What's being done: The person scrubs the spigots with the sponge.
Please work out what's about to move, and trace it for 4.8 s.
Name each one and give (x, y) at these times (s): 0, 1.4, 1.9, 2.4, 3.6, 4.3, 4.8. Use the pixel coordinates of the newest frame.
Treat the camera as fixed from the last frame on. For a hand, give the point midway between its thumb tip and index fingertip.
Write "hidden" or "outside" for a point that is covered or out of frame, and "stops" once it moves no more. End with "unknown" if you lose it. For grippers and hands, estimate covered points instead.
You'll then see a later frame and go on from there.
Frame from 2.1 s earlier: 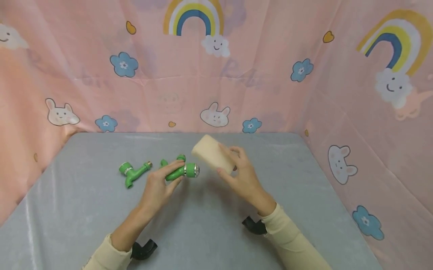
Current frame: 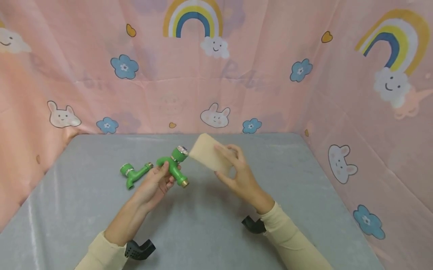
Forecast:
cream rectangular sponge: (210, 154) (205, 159) (207, 158) (213, 163) (205, 160) (206, 160) (216, 149)
left hand: (180, 163) (188, 170) (189, 168) (189, 167) (186, 166) stops

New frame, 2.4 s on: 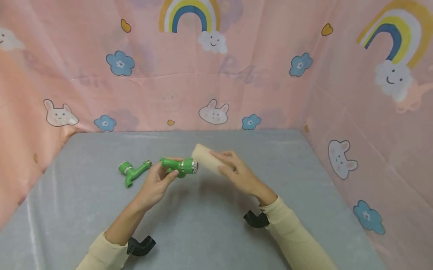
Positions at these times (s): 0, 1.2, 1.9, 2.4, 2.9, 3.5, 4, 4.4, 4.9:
cream rectangular sponge: (211, 160) (203, 157) (204, 158) (214, 147) (225, 150) (225, 154) (224, 154) (224, 153) (220, 155)
green spigot with silver cap: (180, 167) (177, 164) (174, 171) (173, 169) (182, 169) (186, 179) (186, 185) stops
left hand: (188, 165) (185, 164) (184, 165) (184, 163) (187, 167) (188, 176) (189, 181) (182, 172) (162, 158)
right hand: (221, 159) (215, 161) (216, 163) (225, 151) (233, 151) (233, 153) (232, 153) (232, 153) (228, 154)

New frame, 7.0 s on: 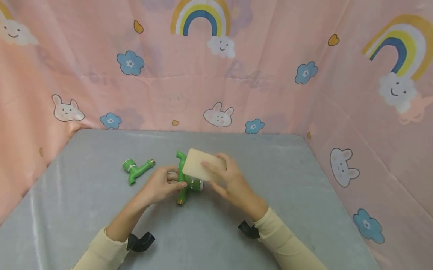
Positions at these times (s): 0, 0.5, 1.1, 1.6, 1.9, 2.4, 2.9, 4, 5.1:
cream rectangular sponge: (203, 166) (217, 154) (225, 152) (218, 156) (220, 149) (202, 162) (221, 153) (214, 158) (205, 157)
green spigot with silver cap: (182, 165) (183, 162) (188, 162) (188, 161) (186, 158) (188, 178) (188, 164) (180, 157) (181, 157)
left hand: (190, 179) (188, 171) (193, 171) (194, 170) (191, 165) (200, 175) (193, 170) (187, 164) (195, 165)
right hand: (213, 171) (226, 160) (234, 156) (230, 159) (232, 154) (214, 168) (229, 157) (224, 161) (220, 162)

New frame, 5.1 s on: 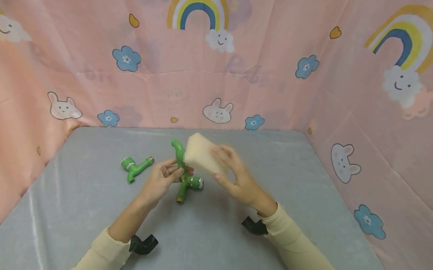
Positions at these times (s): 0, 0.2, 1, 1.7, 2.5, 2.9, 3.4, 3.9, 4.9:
cream rectangular sponge: (204, 154) (202, 158) (219, 157) (217, 153) (203, 163) (222, 151) (216, 160) (214, 164) (215, 154)
green spigot with silver cap: (180, 155) (183, 159) (181, 155) (183, 155) (175, 171) (183, 164) (183, 169) (183, 163) (183, 163)
left hand: (194, 163) (197, 167) (185, 159) (187, 159) (190, 167) (187, 164) (190, 169) (188, 169) (186, 166)
right hand: (219, 160) (214, 165) (228, 158) (228, 157) (218, 165) (229, 156) (226, 164) (224, 166) (224, 159)

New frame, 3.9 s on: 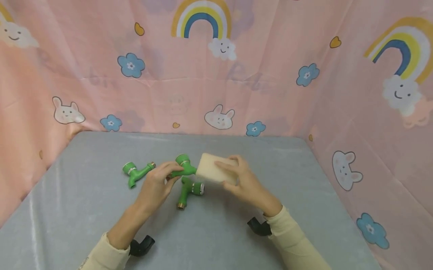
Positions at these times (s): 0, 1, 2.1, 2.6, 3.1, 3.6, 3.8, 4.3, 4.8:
cream rectangular sponge: (216, 170) (217, 160) (211, 167) (206, 165) (221, 154) (209, 166) (211, 163) (209, 168) (205, 162)
green spigot with silver cap: (185, 168) (185, 168) (185, 175) (183, 170) (186, 165) (178, 158) (176, 156) (179, 158) (184, 174)
left hand: (190, 174) (188, 171) (189, 173) (184, 168) (185, 168) (178, 162) (178, 161) (182, 162) (190, 169)
right hand: (226, 171) (226, 165) (221, 170) (219, 167) (229, 159) (218, 170) stops

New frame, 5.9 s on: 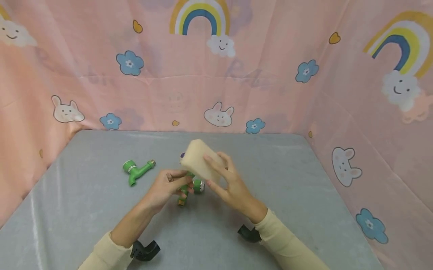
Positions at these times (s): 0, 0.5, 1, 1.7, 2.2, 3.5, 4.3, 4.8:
cream rectangular sponge: (202, 160) (217, 157) (206, 162) (204, 166) (213, 160) (207, 170) (220, 166) (207, 166)
green spigot with silver cap: (187, 171) (186, 162) (184, 163) (181, 170) (182, 165) (180, 169) (176, 163) (179, 166)
left hand: (200, 177) (193, 170) (197, 172) (187, 160) (184, 164) (188, 164) (179, 158) (190, 164)
right hand: (212, 168) (225, 162) (216, 167) (215, 170) (221, 165) (219, 171) (229, 167) (220, 168)

